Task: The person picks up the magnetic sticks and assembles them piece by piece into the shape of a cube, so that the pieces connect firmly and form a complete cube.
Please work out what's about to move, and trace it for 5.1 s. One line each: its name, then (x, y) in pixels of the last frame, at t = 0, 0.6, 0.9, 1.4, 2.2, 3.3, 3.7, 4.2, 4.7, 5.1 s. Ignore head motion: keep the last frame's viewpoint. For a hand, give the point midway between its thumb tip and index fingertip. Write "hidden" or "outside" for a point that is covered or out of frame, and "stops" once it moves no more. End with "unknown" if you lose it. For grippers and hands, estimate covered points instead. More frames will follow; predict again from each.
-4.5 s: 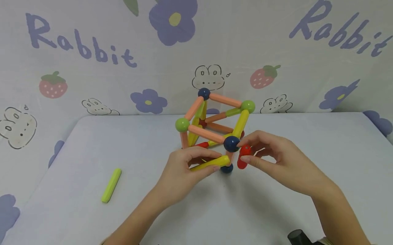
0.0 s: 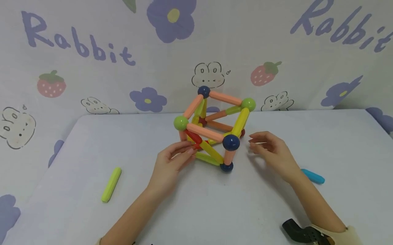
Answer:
long lime green magnetic stick: (112, 184) (112, 184) (112, 184) (117, 184) (138, 175) (210, 155) (211, 155) (206, 154) (206, 139) (204, 114)
short blue magnetic stick: (313, 176) (313, 176) (311, 175) (308, 173) (284, 165) (248, 146) (243, 146) (243, 146) (239, 125) (237, 101)
left hand: (196, 145) (133, 158) (128, 169) (128, 174) (149, 166) (209, 153) (213, 153) (210, 150) (210, 137) (208, 114)
right hand: (250, 139) (296, 155) (298, 164) (294, 166) (272, 159) (240, 145) (234, 145) (232, 145) (240, 122) (242, 100)

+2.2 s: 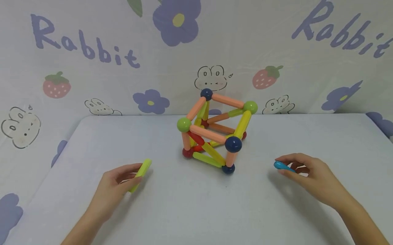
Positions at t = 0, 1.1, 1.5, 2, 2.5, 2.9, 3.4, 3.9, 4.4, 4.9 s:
long lime green magnetic stick: (141, 176) (213, 157) (214, 157) (209, 156) (209, 141) (207, 117) (208, 115) (207, 115) (209, 118) (209, 118)
short blue magnetic stick: (285, 167) (250, 149) (246, 148) (245, 148) (241, 128) (239, 104) (238, 103) (237, 103) (236, 111) (236, 111)
left hand: (151, 167) (212, 155) (215, 155) (213, 152) (212, 139) (211, 117) (210, 115) (200, 112) (198, 113) (197, 114)
right hand: (274, 161) (242, 148) (236, 148) (234, 147) (243, 125) (244, 103) (242, 102) (243, 100) (243, 104) (244, 104)

